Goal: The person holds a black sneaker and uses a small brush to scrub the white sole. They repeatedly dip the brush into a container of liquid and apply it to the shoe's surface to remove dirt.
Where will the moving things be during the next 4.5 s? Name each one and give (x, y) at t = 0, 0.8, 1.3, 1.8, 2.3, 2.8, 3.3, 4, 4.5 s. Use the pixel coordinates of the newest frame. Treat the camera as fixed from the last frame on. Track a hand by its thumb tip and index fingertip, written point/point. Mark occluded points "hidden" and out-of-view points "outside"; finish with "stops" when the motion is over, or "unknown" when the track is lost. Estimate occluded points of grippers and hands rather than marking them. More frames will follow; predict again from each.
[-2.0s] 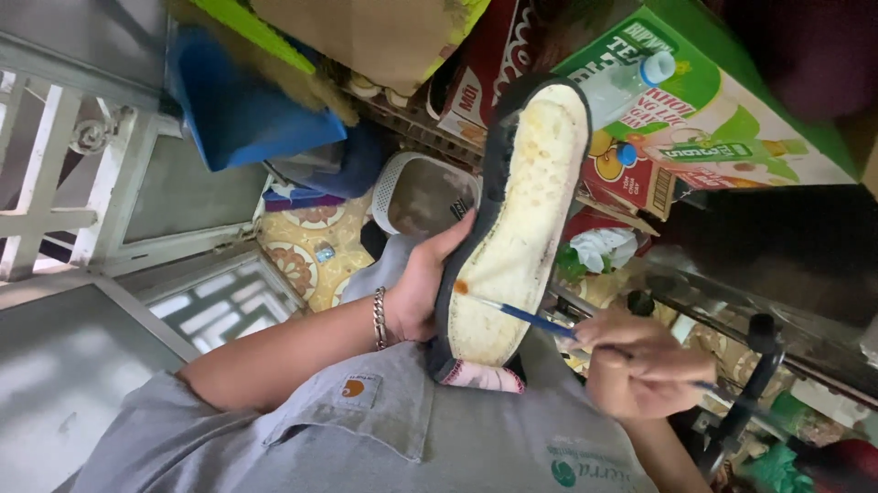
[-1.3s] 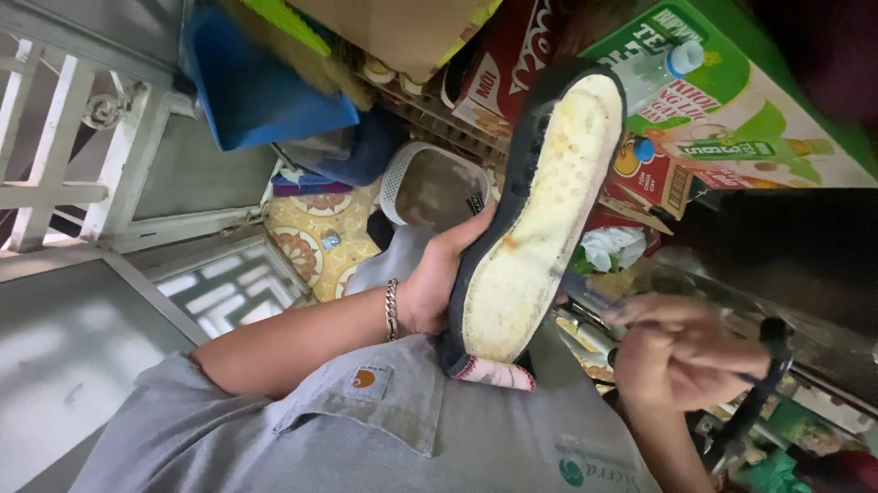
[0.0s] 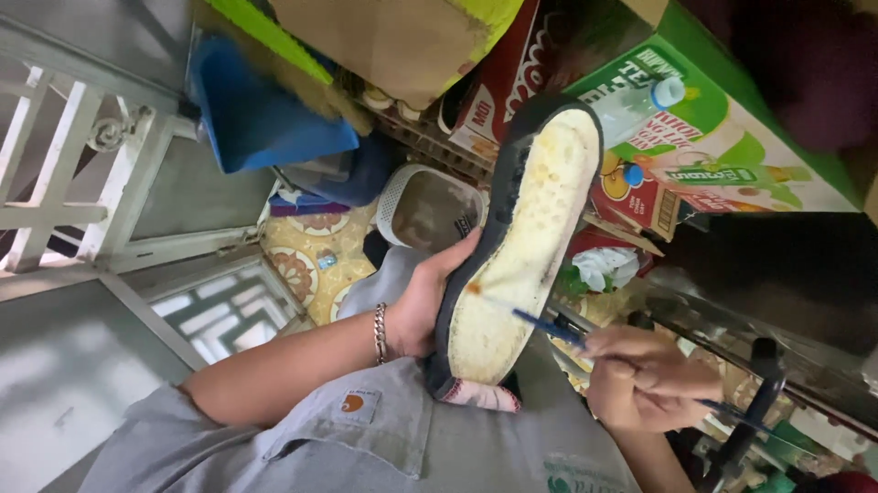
black sneaker with white sole: (521, 246) (528, 239) (519, 243) (502, 247) (502, 246) (506, 252) (514, 256) (539, 257) (538, 256)
small blue-handled brush: (634, 366) (629, 370) (698, 303) outside (806, 54) (801, 49) outside (776, 262) (738, 332)
left hand: (481, 234)/(527, 251) (487, 229)/(528, 232) (478, 225)/(526, 239) (465, 229)/(508, 246) (465, 230)/(509, 252) (472, 233)/(518, 250) (479, 235)/(520, 255) (507, 238)/(538, 252) (505, 237)/(542, 249)
right hand: (651, 384)/(653, 381) (658, 394)/(659, 392) (755, 296)/(749, 317) outside (785, 40)/(815, 41) (768, 36)/(802, 35) outside (768, 256)/(813, 265) (713, 334)/(747, 335)

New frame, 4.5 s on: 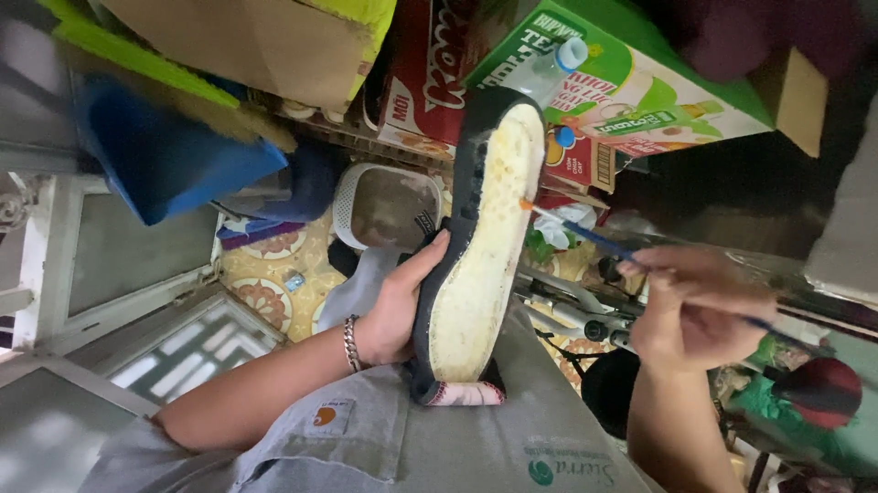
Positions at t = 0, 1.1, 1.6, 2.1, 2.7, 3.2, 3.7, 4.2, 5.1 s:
black sneaker with white sole: (483, 246) (480, 239) (476, 239) (463, 244) (429, 227) (435, 183) (441, 178) (443, 174) (456, 186)
small blue-handled brush: (675, 283) (654, 330) (658, 314) (712, 273) (715, 11) (642, 5) outside (655, 172) (597, 283)
left hand: (445, 235)/(486, 237) (441, 238)/(478, 225) (436, 241)/(472, 232) (428, 236)/(466, 233) (391, 228)/(439, 227) (408, 155)/(465, 170) (408, 150)/(470, 164) (402, 149)/(469, 167) (424, 159)/(476, 182)
right hand: (654, 290)/(683, 285) (640, 322)/(662, 319) (638, 295)/(657, 303) (698, 255)/(734, 281) outside/(708, 4) (602, 12)/(623, 14) outside (639, 154)/(649, 168) (563, 266)/(583, 280)

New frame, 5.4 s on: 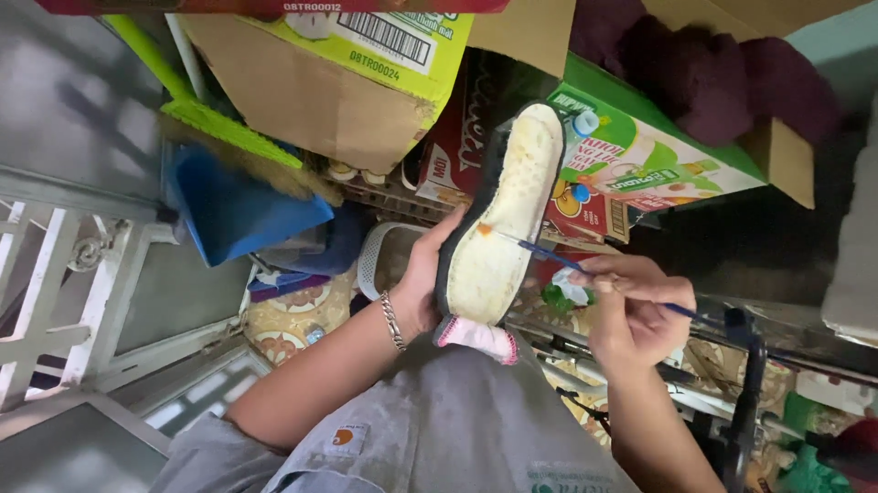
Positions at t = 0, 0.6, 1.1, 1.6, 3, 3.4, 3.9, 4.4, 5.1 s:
black sneaker with white sole: (501, 226) (487, 225) (486, 226) (491, 217) (488, 196) (491, 193) (498, 188) (497, 190) (486, 201)
small blue-handled brush: (631, 286) (757, 140) (634, 84) (740, 68) (630, 298) (638, 301) (654, 297) (651, 308) (626, 302)
left hand: (479, 196)/(516, 216) (459, 204)/(510, 221) (458, 208)/(493, 221) (461, 200)/(514, 217) (469, 183)/(502, 198) (473, 183)/(500, 194) (479, 190)/(503, 197) (467, 197)/(493, 198) (456, 200)/(483, 198)
right hand: (595, 277)/(618, 291) (739, 126)/(776, 136) (613, 96)/(633, 83) (707, 59)/(736, 62) (610, 283)/(636, 301) (613, 288)/(636, 304) (623, 284)/(642, 310) (619, 293)/(644, 308) (606, 293)/(623, 304)

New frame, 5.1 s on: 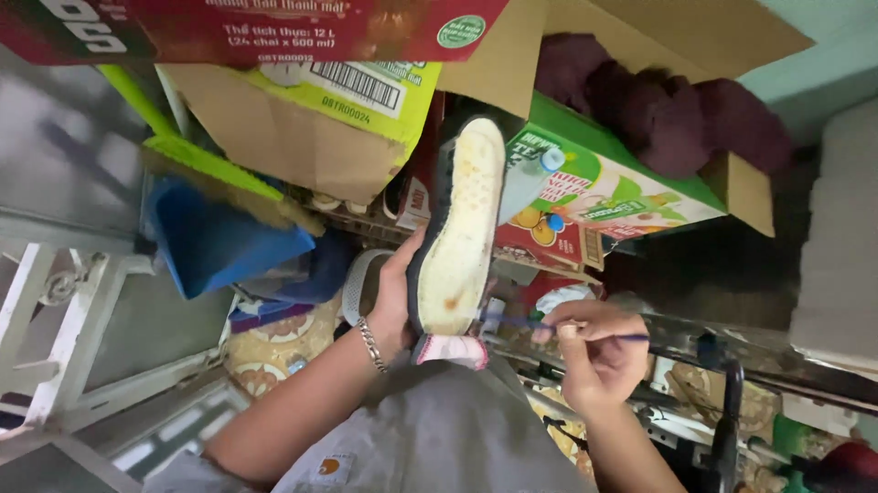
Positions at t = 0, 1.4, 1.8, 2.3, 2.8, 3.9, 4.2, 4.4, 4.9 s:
black sneaker with white sole: (458, 233) (468, 239) (467, 230) (468, 226) (474, 225) (470, 226) (476, 232) (486, 244) (468, 258)
small blue-handled brush: (590, 331) (707, 118) (703, 155) (618, 269) (622, 312) (611, 378) (617, 354) (637, 320) (708, 231)
left hand: (429, 232)/(456, 230) (438, 229)/(490, 242) (436, 230)/(486, 234) (431, 230)/(472, 230) (437, 233)/(471, 229) (433, 255)/(452, 235) (435, 246)/(470, 243) (441, 260)/(467, 256) (437, 257)/(471, 257)
right hand: (571, 323)/(587, 333) (702, 101)/(725, 107) (709, 140)/(729, 154) (607, 264)/(624, 269) (602, 309)/(627, 319) (593, 365)/(621, 382) (609, 350)/(635, 362) (624, 314)/(654, 336) (704, 218)/(724, 230)

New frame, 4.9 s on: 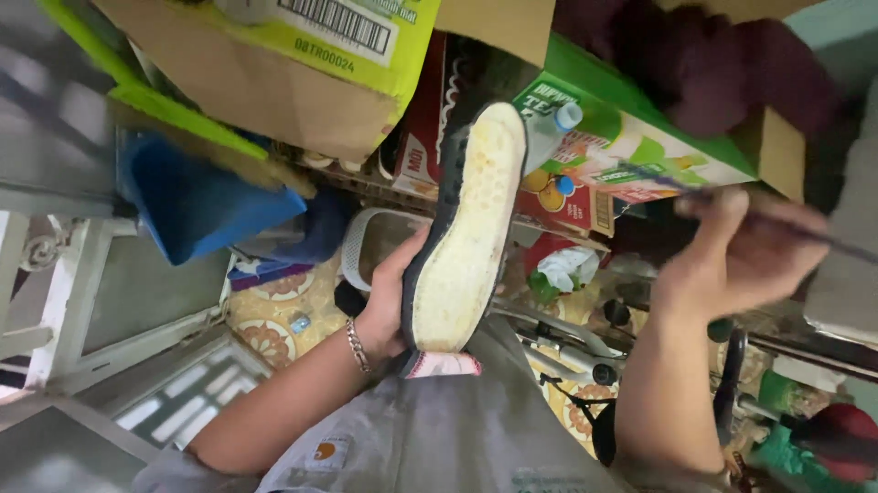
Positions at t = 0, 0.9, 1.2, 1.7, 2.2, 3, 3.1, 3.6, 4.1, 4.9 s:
black sneaker with white sole: (466, 233) (461, 244) (467, 245) (477, 244) (481, 259) (473, 261) (474, 263) (485, 267) (480, 266) (472, 254)
small blue-handled brush: (741, 211) (668, 78) (752, 83) (740, 168) (639, 227) (632, 269) (637, 285) (662, 271) (652, 291) (694, 268)
left hand: (431, 232)/(469, 231) (425, 235)/(472, 241) (432, 234)/(488, 234) (439, 234)/(513, 254) (449, 243)/(509, 255) (457, 232)/(502, 257) (453, 234)/(494, 255) (444, 261)/(480, 270) (441, 263)/(483, 262) (433, 261)/(465, 256)
right hand: (738, 197)/(760, 210) (641, 68)/(665, 68) (755, 71)/(782, 66) (738, 152)/(761, 174) (632, 211)/(648, 240) (596, 241)/(594, 277) (601, 251)/(601, 286) (645, 254)/(668, 280) (630, 280)/(658, 297) (683, 260)/(709, 282)

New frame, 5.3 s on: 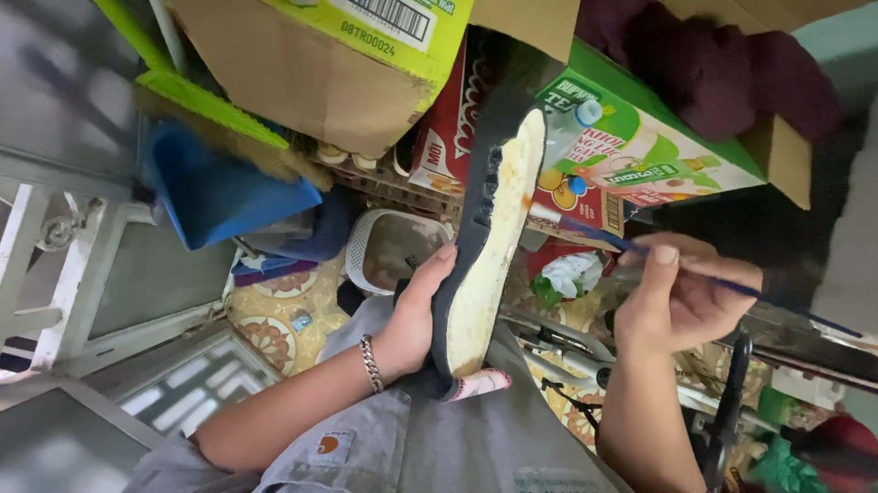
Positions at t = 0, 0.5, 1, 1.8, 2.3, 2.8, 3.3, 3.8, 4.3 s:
black sneaker with white sole: (484, 240) (478, 234) (460, 214) (466, 231) (500, 262) (545, 265) (484, 276) (442, 280) (445, 274)
small blue-handled brush: (686, 266) (668, 291) (642, 321) (583, 407) (580, 384) (636, 393) (777, 259) (758, 97) (678, 68)
left hand: (456, 255)/(491, 241) (441, 248)/(471, 235) (426, 230)/(457, 222) (424, 226)/(456, 233) (451, 257)/(484, 267) (491, 270)/(522, 271) (449, 273)/(505, 275) (406, 280)/(454, 281) (412, 273)/(462, 273)
right hand: (668, 249)/(693, 264) (645, 266)/(675, 282) (617, 296)/(649, 312) (575, 398)/(603, 415) (573, 375)/(602, 396) (630, 410)/(651, 406) (771, 245)/(784, 264) (724, 83)/(738, 88) (647, 68)/(668, 67)

